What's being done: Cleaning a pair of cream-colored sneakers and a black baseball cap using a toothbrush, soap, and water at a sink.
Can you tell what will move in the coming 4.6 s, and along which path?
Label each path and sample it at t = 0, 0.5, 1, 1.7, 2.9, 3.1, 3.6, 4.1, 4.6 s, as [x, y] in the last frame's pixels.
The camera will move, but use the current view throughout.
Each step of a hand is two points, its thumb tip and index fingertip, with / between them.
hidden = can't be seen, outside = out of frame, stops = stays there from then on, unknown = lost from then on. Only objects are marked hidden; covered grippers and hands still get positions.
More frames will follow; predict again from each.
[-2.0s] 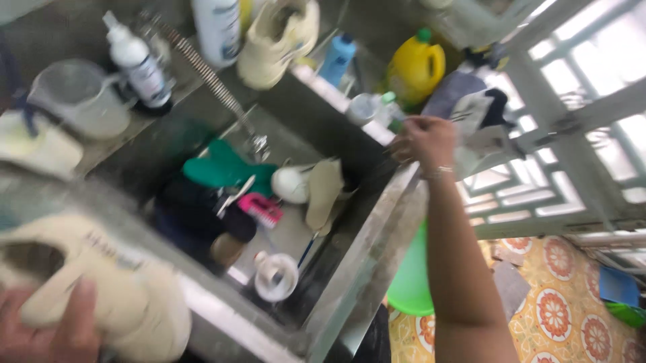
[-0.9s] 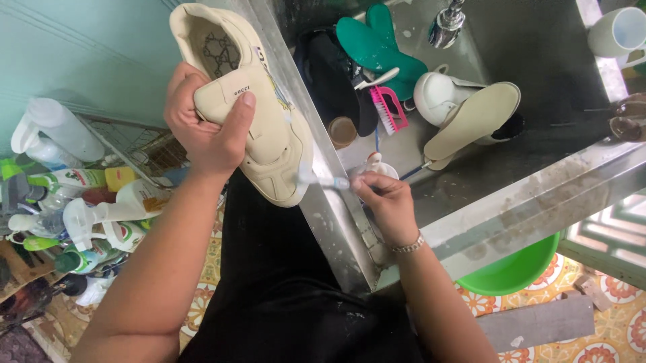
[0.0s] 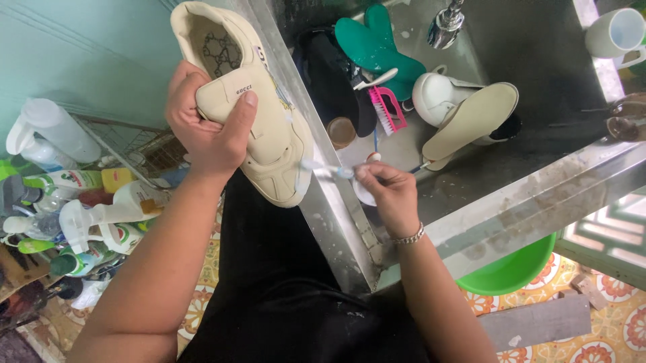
cream Gucci sneaker: [245, 109] [246, 109] [251, 111] [252, 112] [248, 112] [250, 112] [225, 68] outside [188, 11]
blue and white toothbrush: [337, 171] [339, 177] [347, 168] [324, 173] [344, 178] [338, 178] [381, 139] [411, 122] [370, 151]
left hand: [251, 96]/[236, 102] [246, 97]/[229, 101] [247, 98]/[228, 107] [250, 98]/[230, 106] [249, 100]/[234, 108] [253, 98]/[234, 102] [206, 39]/[195, 43] outside outside
right hand: [359, 176]/[357, 174] [362, 176]/[361, 176] [365, 175]/[363, 174] [344, 175]/[346, 171] [362, 175]/[362, 173] [359, 176]/[359, 174] [407, 156]/[403, 156] [422, 147]/[439, 128] [407, 143]/[426, 123]

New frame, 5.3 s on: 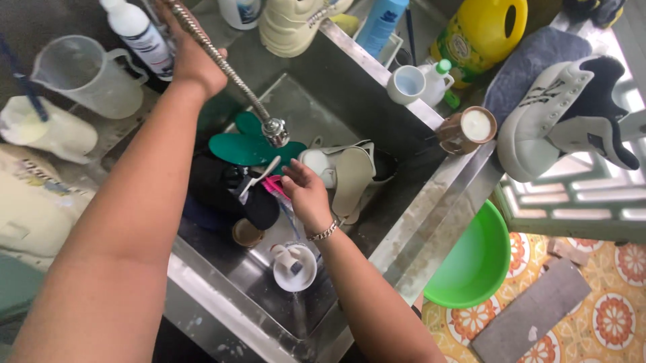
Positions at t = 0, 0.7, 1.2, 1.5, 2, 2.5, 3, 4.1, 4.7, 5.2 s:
pair of cream insoles: [351, 184] [351, 184] [351, 184] [351, 184] [351, 184] [351, 184] [351, 184] [288, 184] [274, 128] [264, 118]
green insole: [250, 151] [250, 151] [250, 151] [250, 151] [250, 151] [250, 151] [250, 151] [250, 151] [250, 151] [245, 125]
left hand: [217, 52]/outside [257, 129]/[281, 128] [257, 133]/[281, 130] [257, 137]/[280, 134] [252, 140]/[275, 136] [272, 146]/[276, 139] [260, 133]/[273, 144] [283, 164]/[282, 156] [206, 128]/[199, 121] [206, 122]/[204, 118]
right hand: [286, 179]/[292, 161] [290, 173]/[283, 164] [294, 169]/[284, 164] [292, 174]/[281, 168] [285, 173]/[277, 170] [299, 178]/[305, 156] [326, 141]/[316, 161] [288, 174]/[290, 162] [270, 140]/[289, 130] [254, 164]/[266, 129]

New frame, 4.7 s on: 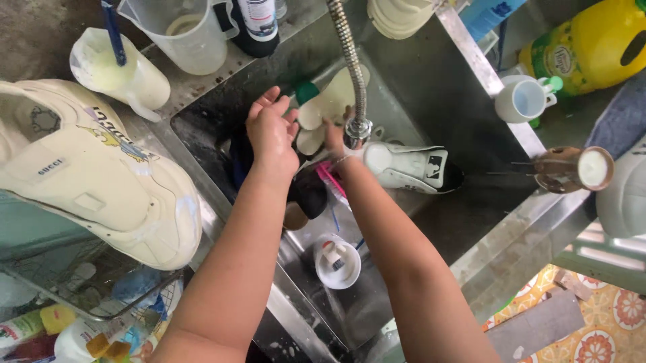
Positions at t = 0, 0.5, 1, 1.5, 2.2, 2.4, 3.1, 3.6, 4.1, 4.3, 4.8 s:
black baseball cap: [306, 192] [306, 192] [306, 192] [323, 154] [388, 173] [402, 175] [515, 214] [497, 325] outside outside outside
green insole: [306, 93] [314, 80] [321, 70] [311, 72] stops
left hand: [284, 97]/[276, 86] [286, 90]/[282, 84] [284, 84]/[280, 78] [284, 95]/[279, 88] [333, 125]/[336, 127] [336, 126]/[331, 139] [295, 36]/outside [357, 327]/[364, 257] [259, 292]/[286, 260] [241, 299]/[275, 257] [253, 315]/[282, 262]
right hand: [325, 116]/[346, 108] [309, 141]/[330, 106] [326, 124]/[340, 112] [346, 169]/[347, 159] [388, 173]/[375, 167] [400, 170]/[398, 163] [468, 179]/[462, 158] [442, 229]/[422, 207] [310, 278]/[317, 248] [317, 261]/[320, 246] [329, 264]/[332, 251]

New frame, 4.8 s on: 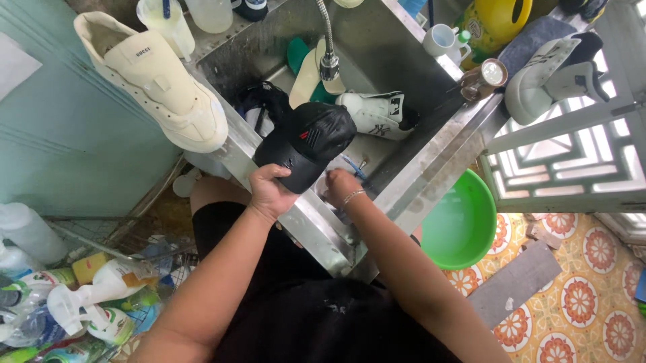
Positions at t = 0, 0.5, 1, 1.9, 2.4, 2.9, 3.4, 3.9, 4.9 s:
black baseball cap: [306, 144] [299, 143] [363, 195] [375, 189] [376, 182] [364, 180] [373, 179] [380, 178] [378, 187]
white brush with orange handle: hidden [377, 193] [395, 214] [412, 212] [374, 237] [376, 225] [415, 205] [378, 237] [418, 212]
left hand: [283, 173]/[298, 143] [273, 153]/[294, 136] [334, 222]/[358, 197] [336, 213]/[367, 184] [332, 211]/[362, 179] [331, 217]/[358, 199] [339, 216]/[365, 176] [337, 216]/[363, 180] [338, 226]/[367, 189]
right hand: [330, 192]/[331, 182] [379, 213]/[375, 197] [391, 224]/[398, 217] [403, 219]/[415, 216] [385, 239]/[394, 232] [381, 235]/[389, 225] [404, 218]/[413, 206] [395, 231]/[400, 235] [413, 220]/[422, 212]

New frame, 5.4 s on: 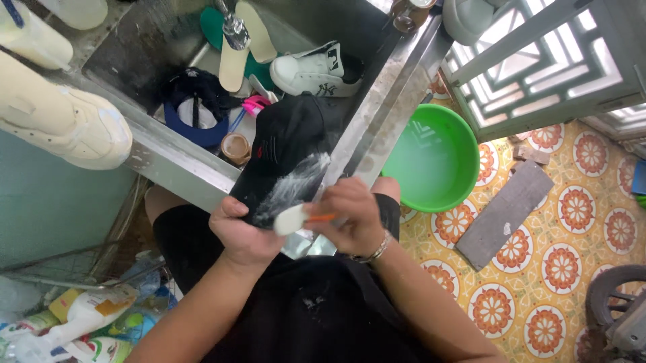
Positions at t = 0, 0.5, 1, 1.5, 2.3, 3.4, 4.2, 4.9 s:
black baseball cap: [286, 158] [285, 158] [285, 142] [291, 128] [286, 132] [305, 139] [302, 135] [315, 154]
white brush with orange handle: [303, 218] [321, 189] [342, 173] [315, 197] [304, 207] [326, 189] [302, 209] [317, 186]
left hand: [239, 208]/[271, 160] [256, 209]/[280, 165] [262, 169]/[301, 158] [264, 178]/[302, 167] [254, 176]/[290, 167] [256, 177]/[302, 171] [249, 175]/[300, 173] [303, 224]/[312, 183]
right hand: [321, 209]/[321, 205] [317, 202]/[330, 191] [331, 186]/[338, 176] [321, 196]/[326, 186] [313, 212]/[320, 199] [314, 201]/[325, 186] [300, 215]/[312, 197] [313, 191]/[326, 175]

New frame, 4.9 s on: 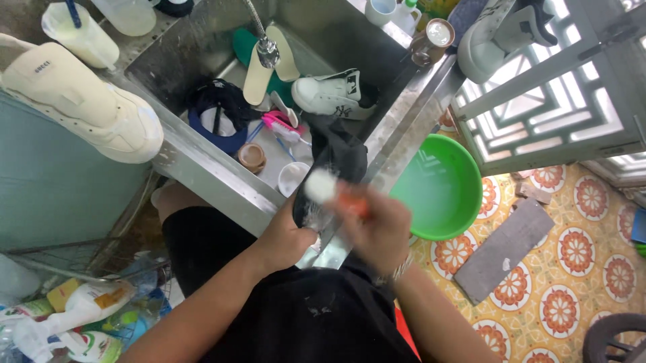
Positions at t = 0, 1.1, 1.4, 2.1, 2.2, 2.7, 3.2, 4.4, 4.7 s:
black baseball cap: [333, 166] [330, 173] [331, 173] [323, 173] [328, 170] [321, 177] [316, 167] [245, 126] [229, 143]
white brush with orange handle: [335, 195] [326, 198] [323, 218] [328, 225] [350, 184] [326, 232] [322, 210] hidden hidden
left hand: [315, 232]/[327, 193] [332, 241]/[333, 204] [327, 242]/[324, 211] [330, 242]/[329, 207] [332, 242]/[326, 200] [266, 212]/[311, 198] [251, 179]/[312, 187] [208, 132]/[236, 109] [224, 148]/[235, 129]
right hand: [331, 199]/[345, 185] [328, 216]/[340, 203] [325, 227]/[334, 214] [333, 225]/[339, 214] [340, 201]/[350, 192] [333, 231]/[339, 221] [320, 227]/[332, 211] [287, 185]/[288, 180] [281, 189]/[282, 180]

